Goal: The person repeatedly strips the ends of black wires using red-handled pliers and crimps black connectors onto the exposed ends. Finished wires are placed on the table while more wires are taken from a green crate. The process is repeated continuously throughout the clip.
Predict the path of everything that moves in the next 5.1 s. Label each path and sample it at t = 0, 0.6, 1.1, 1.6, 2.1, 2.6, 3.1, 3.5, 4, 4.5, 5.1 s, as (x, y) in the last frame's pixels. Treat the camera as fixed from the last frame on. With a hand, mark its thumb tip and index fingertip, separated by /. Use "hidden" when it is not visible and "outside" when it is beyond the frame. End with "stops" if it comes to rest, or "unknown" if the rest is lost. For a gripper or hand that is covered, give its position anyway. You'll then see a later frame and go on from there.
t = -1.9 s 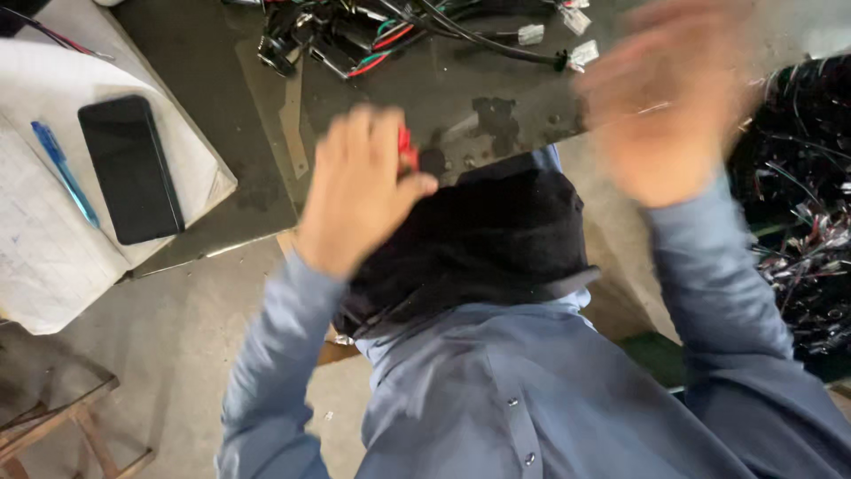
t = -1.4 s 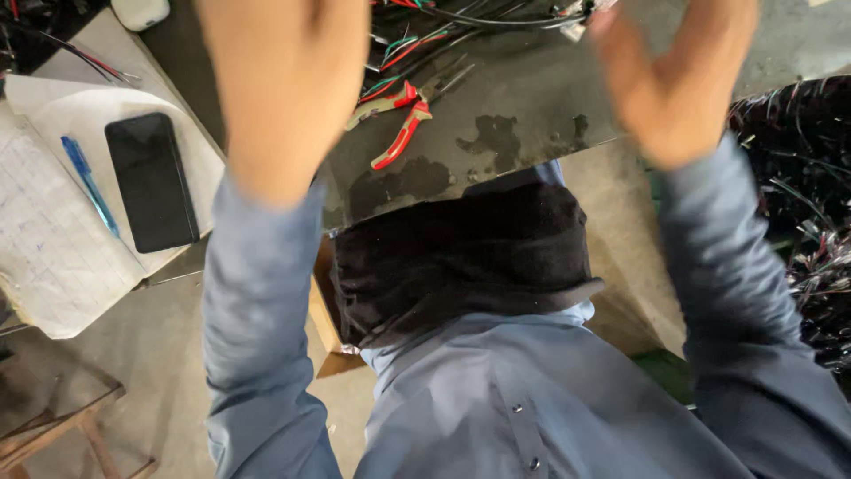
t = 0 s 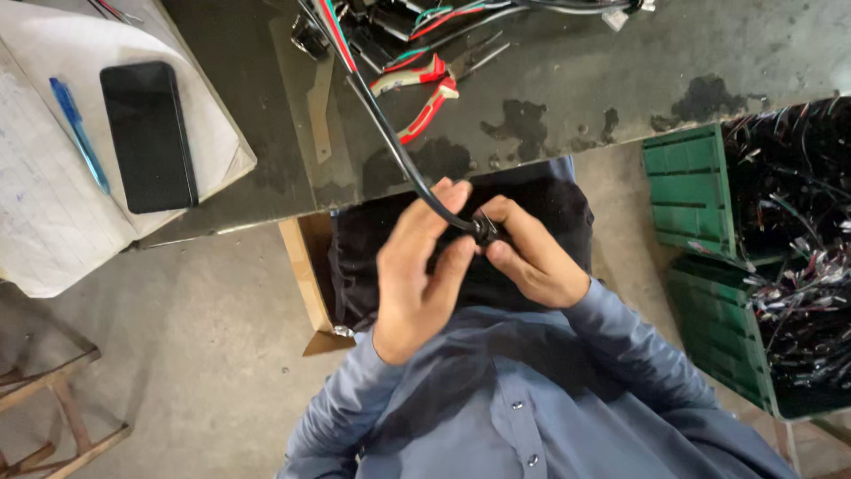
red-handled long-nose pliers: (437, 81) (437, 81) (437, 81) (451, 79) (485, 228) (463, 233) (476, 224) (480, 239) (440, 197) (445, 153) (457, 54)
black wire harness with socket: (396, 146) (364, 166) (386, 192) (493, 89) (419, 144) (419, 138) (430, 134) (380, 247) hidden hidden hidden
left hand: (467, 232)/(461, 201) (468, 226)/(453, 194) (473, 243)/(483, 219) (480, 123)/(447, 58) (496, 243)/(485, 216) (464, 241)/(454, 224) (489, 238)/(469, 223) (501, 229)/(489, 212) (448, 210)/(429, 196) (483, 1)/outside (501, 220)/(501, 238)
right hand: (486, 246)/(476, 218) (475, 243)/(470, 211) (484, 240)/(486, 225) (528, 209)/(523, 176) (527, 235)/(511, 179) (497, 218)/(496, 187) (499, 216)/(513, 186) (536, 295)/(526, 259) (720, 125)/(728, 96) (602, 165)/(635, 128) (589, 151)/(571, 140)

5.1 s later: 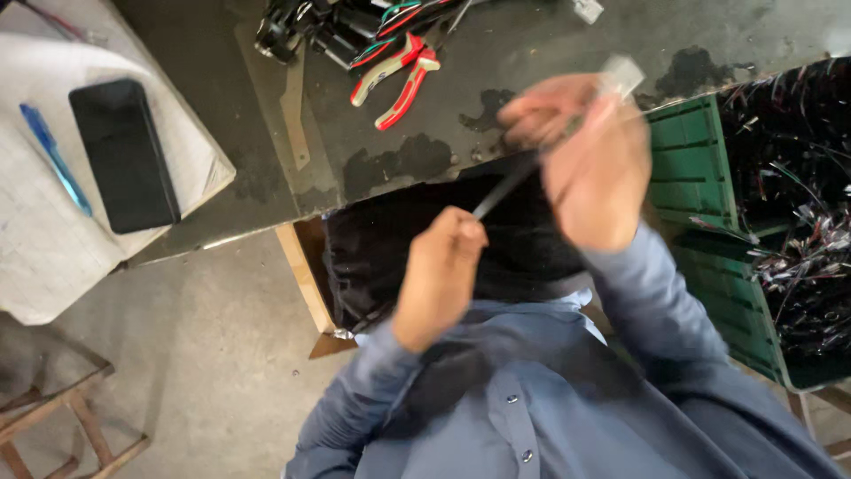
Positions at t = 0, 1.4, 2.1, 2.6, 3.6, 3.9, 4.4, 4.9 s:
red-handled long-nose pliers: (415, 60) (415, 60) (415, 60) (415, 60) (415, 60) (415, 60) (415, 60) (410, 141)
black wire harness with socket: (512, 182) (458, 175) (382, 189) (375, 178) (357, 194) (411, 234) (351, 170) (473, 81)
left hand: (477, 220)/(480, 238) (436, 221)/(455, 243) (432, 230)/(418, 195) (453, 247)/(422, 206) (436, 249)/(421, 221) (456, 249)/(445, 217) (454, 254)/(456, 245) (432, 144)/(413, 137)
right hand: (553, 146)/(535, 136) (556, 144)/(499, 178) (453, 249)/(452, 218) (454, 251)/(449, 236) (446, 265)/(434, 241) (444, 256)/(433, 228) (458, 257)/(466, 259) (502, 205)/(501, 175)

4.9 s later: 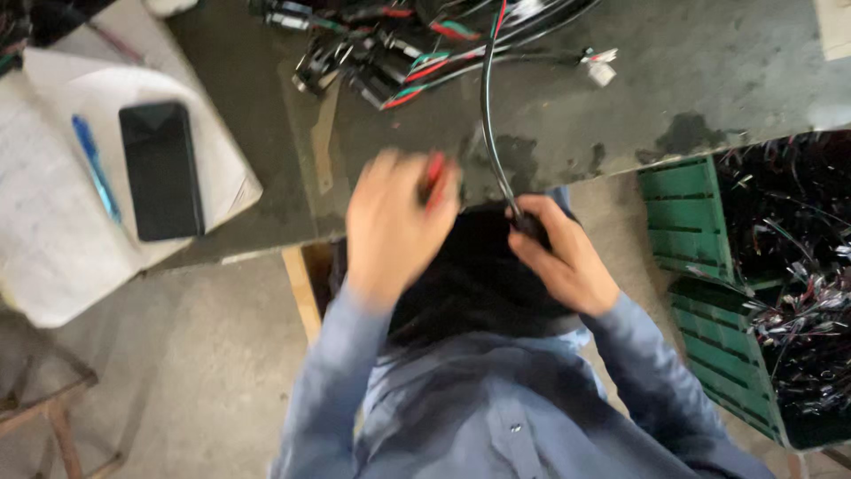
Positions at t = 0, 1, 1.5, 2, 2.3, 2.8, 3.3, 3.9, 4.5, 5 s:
red-handled long-nose pliers: (435, 177) (454, 276) (458, 272) (449, 261) (442, 263) (448, 115) stops
black wire harness with socket: (488, 126) (412, 166) (413, 170) (391, 196) hidden hidden hidden hidden hidden hidden
black wire harness with socket: hidden hidden hidden hidden hidden hidden (514, 230) (394, 178) (359, 212) (492, 231)
left hand: (449, 180)/(432, 173) (463, 282)/(448, 274) (475, 278)/(460, 265) (461, 275)/(448, 253) (453, 269)/(440, 253) outside (490, 277)/(484, 259) (418, 211)/(444, 215) (397, 236)/(426, 256) (469, 260)/(481, 269)
right hand: (510, 239)/(510, 212) (473, 262)/(469, 235) (473, 265)/(481, 243) (483, 266)/(490, 244) (579, 185)/(587, 164) (553, 216)/(585, 179) (518, 207)/(486, 220) (452, 295)/(451, 251) (452, 285)/(452, 263) (545, 251)/(509, 230)

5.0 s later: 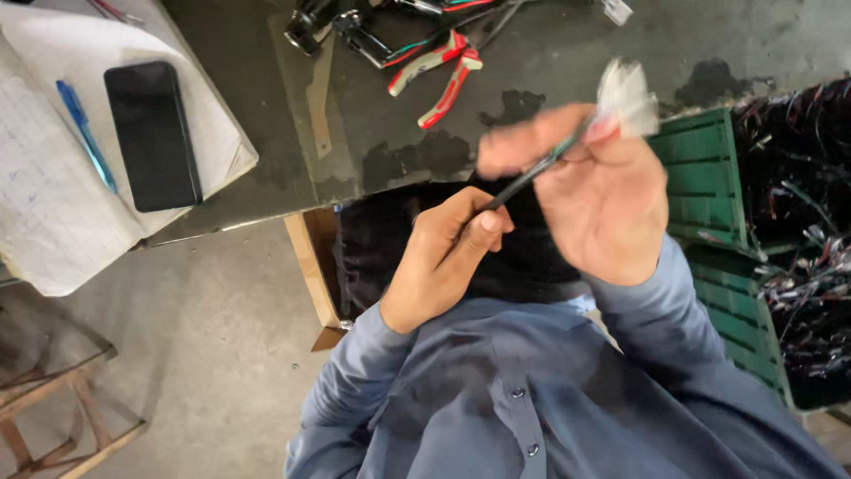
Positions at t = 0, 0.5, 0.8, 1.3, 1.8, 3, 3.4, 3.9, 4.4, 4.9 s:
red-handled long-nose pliers: (463, 61) (463, 61) (463, 61) (463, 61) (463, 61) (463, 61) (463, 61) (463, 61) (463, 61) (463, 110)
black wire harness with socket: (512, 190) (346, 157) (350, 154) (368, 191) (369, 244) (352, 227) (359, 223) (352, 161) (370, 198) (514, 86)
left hand: (484, 223)/(496, 234) (364, 202)/(401, 221) (424, 194)/(435, 175) (446, 224)/(433, 192) (468, 244)/(466, 208) (459, 248)/(438, 209) (468, 249)/(467, 218) (457, 236)/(460, 222) (471, 254)/(474, 246) (471, 133)/(451, 104)
right hand: (576, 211)/(534, 188) (452, 251)/(437, 235) (463, 237)/(464, 214) (466, 243)/(463, 215) (467, 244)/(472, 220) (455, 263)/(456, 229) (468, 253)/(470, 229) (463, 247)/(473, 229) (477, 250)/(483, 261) (527, 189)/(525, 165)

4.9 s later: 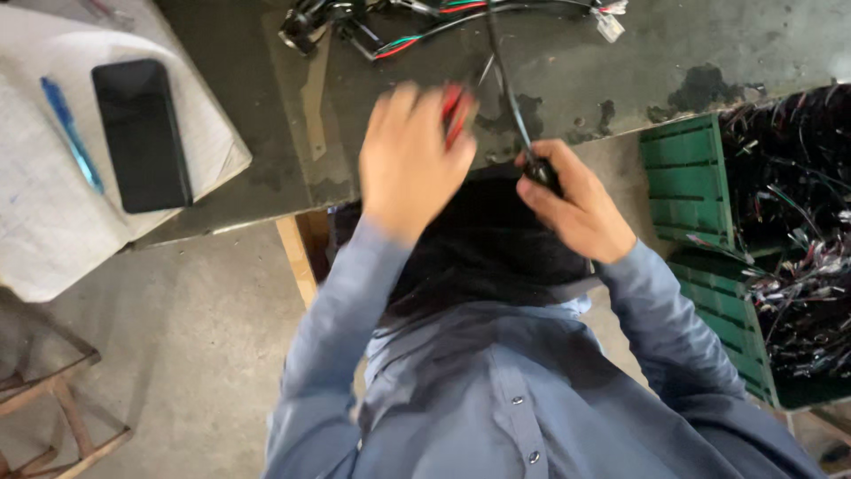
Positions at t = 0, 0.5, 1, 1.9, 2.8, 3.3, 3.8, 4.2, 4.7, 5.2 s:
red-handled long-nose pliers: (456, 110) (478, 235) (451, 249) (463, 252) (452, 128) (460, 68) stops
black wire harness with socket: (507, 87) (408, 164) (397, 156) (375, 217) hidden hidden hidden hidden hidden hidden
black wire harness with socket: (479, 15) (479, 15) (479, 15) (479, 15) (479, 15) (516, 77) (506, 205) (515, 195) (408, 140) (446, 210)
left hand: (464, 134)/(444, 105) (497, 239)/(492, 216) (457, 256)/(446, 243) (474, 255)/(462, 226) (456, 161)/(438, 116) (452, 188)/(440, 122) (486, 242)/(483, 248) (484, 225)/(484, 238) (421, 185)/(445, 191) (446, 246)/(465, 259)
right hand: (521, 189)/(518, 165) (508, 253)/(487, 218) (485, 233)/(480, 211) (492, 274)/(496, 249) (703, 67)/(752, 21) (502, 238)/(485, 170) (531, 174)/(497, 180) (553, 137)/(513, 139) (443, 261)/(445, 228) (444, 232)/(438, 215)

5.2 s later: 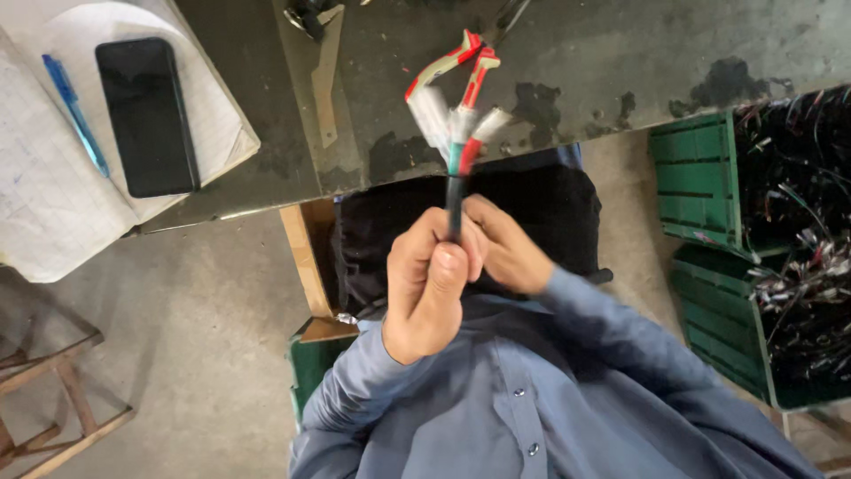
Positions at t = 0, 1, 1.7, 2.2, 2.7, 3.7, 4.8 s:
red-handled long-nose pliers: (477, 53) (477, 53) (477, 53) (477, 53) (477, 53) (481, 224) (467, 242)
black wire harness with socket: (455, 213) (354, 172) (400, 184) (414, 161) (386, 159) (413, 155) (382, 200)
left hand: (454, 249)/(472, 259) (398, 214)/(412, 188) (451, 238)/(437, 215) (474, 243)/(459, 197) (475, 230)/(478, 224) (498, 231)/(488, 208) (478, 240)/(469, 211)
right hand: (448, 228)/(442, 209) (467, 253)/(462, 222) (464, 254)/(461, 218) (472, 252)/(470, 218) (480, 245)/(475, 243) (507, 232)/(488, 184) (499, 272)/(508, 244)

